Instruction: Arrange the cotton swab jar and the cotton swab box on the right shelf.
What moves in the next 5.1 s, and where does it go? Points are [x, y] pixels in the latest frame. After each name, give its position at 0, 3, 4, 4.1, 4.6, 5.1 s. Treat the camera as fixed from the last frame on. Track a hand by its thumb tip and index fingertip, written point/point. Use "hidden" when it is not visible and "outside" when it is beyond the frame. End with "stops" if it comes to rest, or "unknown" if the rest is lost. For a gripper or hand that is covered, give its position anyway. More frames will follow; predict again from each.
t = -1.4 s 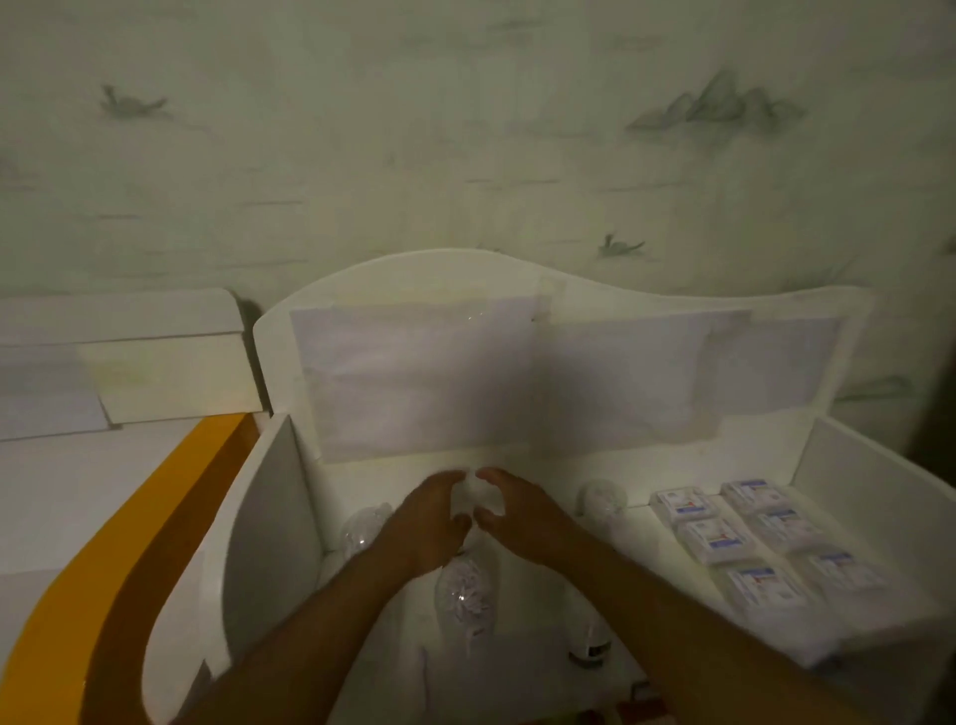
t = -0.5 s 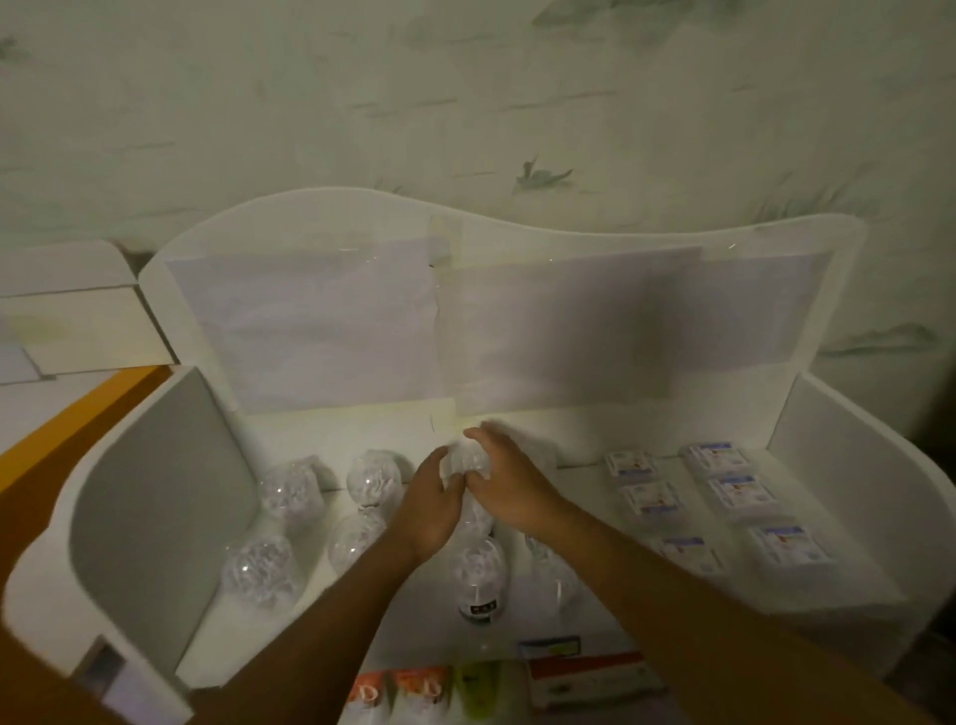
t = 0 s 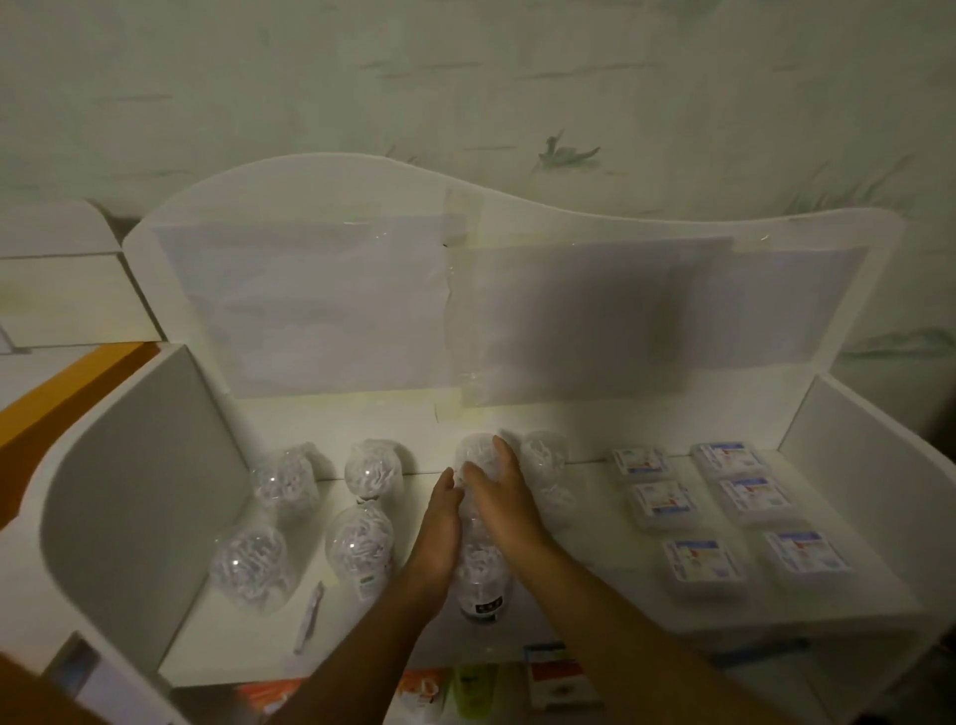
left hand: [461, 483]/[480, 468] [463, 477]/[471, 458] [556, 453]/[548, 398] [583, 462]/[574, 408] [550, 463]/[526, 453] [572, 460]/[555, 463]
right hand: [468, 463]/[495, 428] [485, 468]/[478, 457] [562, 431]/[557, 394] [575, 439]/[567, 409] [598, 452]/[585, 450] [589, 451]/[560, 452]

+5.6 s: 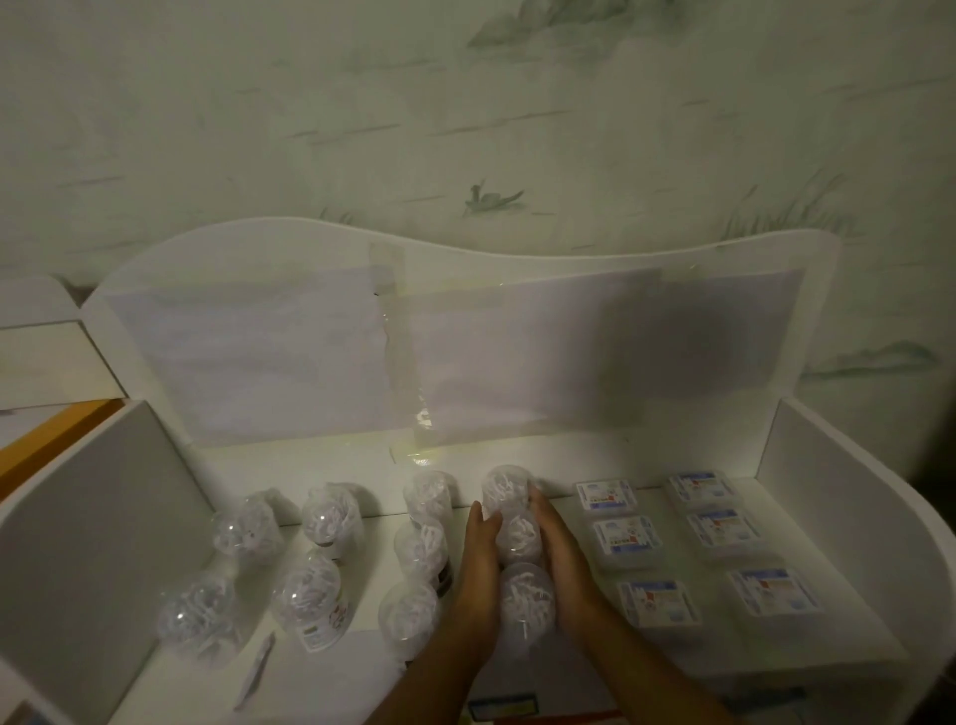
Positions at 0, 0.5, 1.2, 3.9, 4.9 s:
left hand: [499, 501]/[500, 499] [504, 524]/[521, 520] [502, 510]/[489, 515] [602, 501]/[574, 480] [596, 512]/[590, 493]
right hand: [527, 500]/[499, 503] [521, 510]/[515, 490] [504, 502]/[523, 497] [642, 508]/[635, 478] [653, 506]/[640, 486]

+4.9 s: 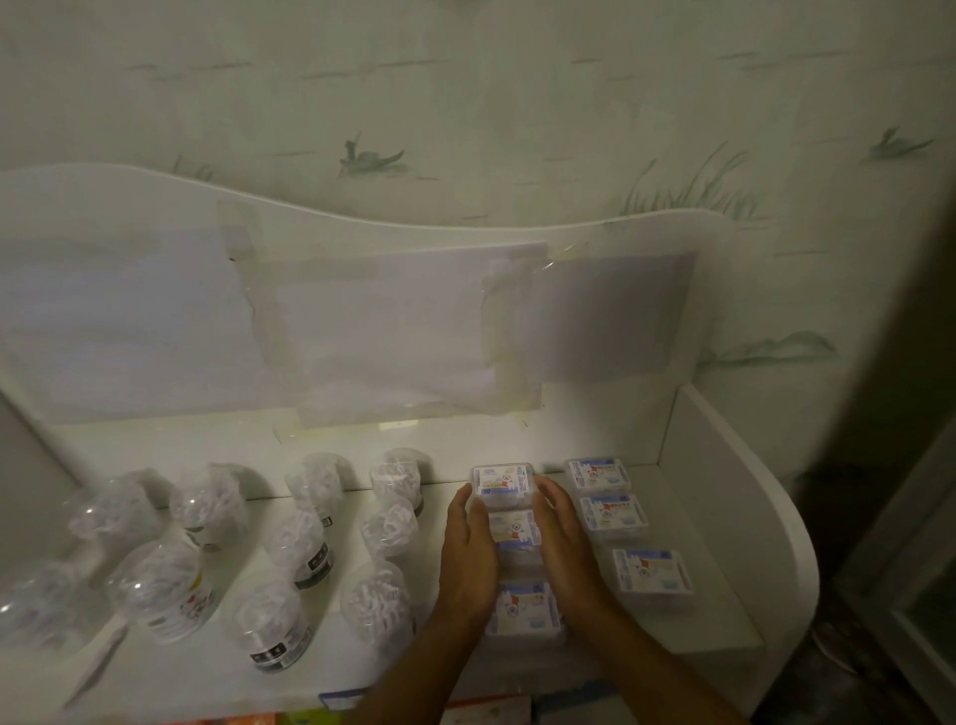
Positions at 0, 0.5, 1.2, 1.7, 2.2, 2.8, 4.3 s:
left hand: [477, 499]/[479, 479] [477, 498]/[471, 477] [506, 491]/[491, 460] [578, 447]/[566, 394] [597, 501]/[568, 475] [606, 518]/[577, 490] unknown
right hand: [535, 495]/[529, 473] [529, 488]/[525, 464] [528, 478]/[523, 455] [596, 448]/[590, 418] [629, 506]/[628, 478] [627, 512]/[629, 481] [637, 497]/[634, 464]

